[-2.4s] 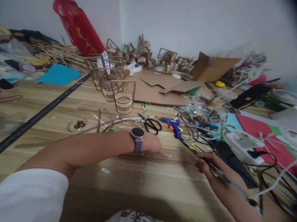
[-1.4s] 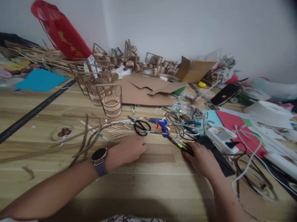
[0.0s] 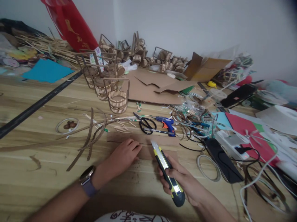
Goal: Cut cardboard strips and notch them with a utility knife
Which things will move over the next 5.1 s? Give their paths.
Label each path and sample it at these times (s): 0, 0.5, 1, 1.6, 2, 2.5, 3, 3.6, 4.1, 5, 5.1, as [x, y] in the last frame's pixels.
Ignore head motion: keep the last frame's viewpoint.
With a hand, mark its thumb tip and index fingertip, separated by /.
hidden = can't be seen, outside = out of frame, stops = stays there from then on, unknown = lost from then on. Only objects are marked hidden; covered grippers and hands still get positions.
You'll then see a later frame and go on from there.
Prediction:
yellow and black utility knife: [168, 174] [165, 158] [150, 156] [150, 157] [149, 158] [145, 157] [145, 157] [147, 157] [149, 158] [154, 159] [153, 159]
left hand: [136, 156]/[140, 150] [136, 156]/[141, 151] [135, 139]/[137, 129] [143, 138]/[141, 127] [143, 139]/[142, 127] [143, 139]/[142, 127] stops
right hand: [163, 171]/[157, 154] [161, 160]/[161, 162] [150, 158]/[149, 155] [150, 159]/[150, 157] [149, 158]/[149, 156] [153, 155]/[147, 155] [154, 155]/[147, 154] [156, 155]/[150, 155] unknown

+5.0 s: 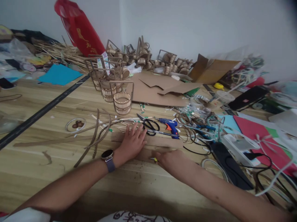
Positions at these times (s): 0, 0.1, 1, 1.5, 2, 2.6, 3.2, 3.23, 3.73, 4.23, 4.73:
yellow and black utility knife: [156, 160] [155, 160] [154, 161] [161, 162] [163, 163] [166, 163] [180, 167] [181, 167] [187, 169] [193, 170] [151, 158]
brown cardboard strip: [143, 155] [143, 155] [145, 155] [146, 155] [151, 156] [151, 157] [152, 159] [152, 159] [151, 158] [151, 157] [141, 154]
left hand: [146, 141]/[146, 130] [146, 140]/[147, 130] [148, 143]/[148, 130] [148, 143]/[148, 131] [153, 145]/[153, 132] unknown
right hand: [161, 159]/[156, 157] [159, 158]/[155, 157] [162, 159]/[157, 159] [168, 161]/[161, 159] unknown

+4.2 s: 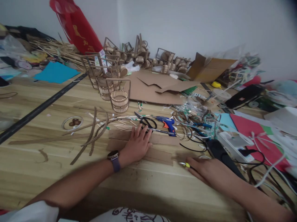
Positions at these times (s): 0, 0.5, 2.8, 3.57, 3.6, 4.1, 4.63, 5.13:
yellow and black utility knife: [189, 166] [148, 156] [189, 168] [143, 155] [143, 155] [141, 155] [139, 155] [146, 157]
brown cardboard strip: [148, 155] [138, 151] [142, 153] [135, 154] [135, 154] [134, 155] [134, 153] [137, 152]
left hand: [150, 143]/[151, 131] [136, 136]/[136, 125] [136, 138]/[136, 127] [136, 138]/[138, 129] stops
right hand: [187, 166]/[187, 167] [148, 157]/[149, 154] [190, 165]/[188, 165] [143, 157]/[144, 154] [143, 157]/[144, 154] [144, 155]/[143, 155] [146, 154]/[143, 156] [153, 156]/[148, 156]

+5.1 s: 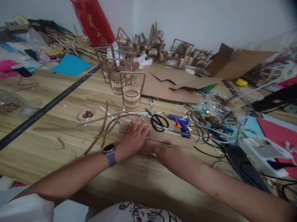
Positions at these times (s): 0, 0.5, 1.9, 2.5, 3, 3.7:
yellow and black utility knife: [155, 155] [184, 165] [204, 183] [171, 156] [159, 155] [152, 152]
brown cardboard strip: [146, 150] [153, 151] [157, 148] [155, 160] [149, 157] [144, 155]
left hand: [147, 137]/[149, 127] [147, 137]/[149, 127] [159, 150]/[157, 147] [148, 145]/[148, 149] [150, 137]/[152, 127] [143, 133]/[144, 123]
right hand: [163, 155]/[158, 155] [191, 162]/[182, 159] [182, 166]/[182, 160] [167, 160]/[166, 156] [160, 158]/[159, 156] [156, 155]/[154, 153]

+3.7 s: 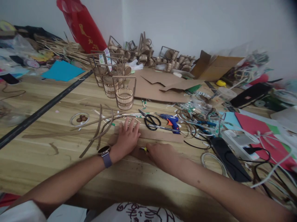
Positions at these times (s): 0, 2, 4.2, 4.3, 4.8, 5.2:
yellow and black utility knife: [147, 150] [156, 153] [185, 169] [190, 168] [155, 153] [152, 152]
brown cardboard strip: [140, 154] hidden [146, 154] stops
right hand: [151, 152]/[149, 150] [166, 155]/[159, 154] [189, 166]/[186, 166] [189, 166]/[190, 168] [155, 154]/[156, 153] [153, 153]/[154, 152]

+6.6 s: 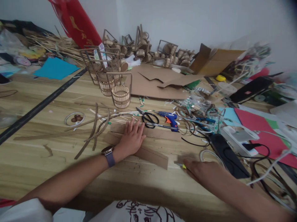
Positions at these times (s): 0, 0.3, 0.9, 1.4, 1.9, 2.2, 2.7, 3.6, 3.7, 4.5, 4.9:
yellow and black utility knife: [185, 167] [183, 153] [193, 158] [193, 158] [193, 158] [189, 156] [197, 152] [192, 165] [191, 168] [192, 170] [191, 167]
brown cardboard strip: [143, 154] [143, 153] [148, 154] [146, 160] [148, 158] stops
left hand: [144, 135]/[144, 124] [145, 142]/[146, 133] [141, 153]/[140, 156] [143, 161]/[140, 164] [144, 157]/[143, 158] [143, 156]/[143, 158] [141, 159]/[141, 159] stops
right hand: [188, 166]/[188, 168] [184, 155]/[183, 149] [168, 161]/[168, 164] [166, 167]/[167, 171] [166, 161]/[168, 167] [183, 160]/[181, 153] [200, 162]/[193, 155] [196, 171]/[187, 171] [195, 173]/[186, 172] [193, 176]/[185, 175] [193, 172]/[187, 176]

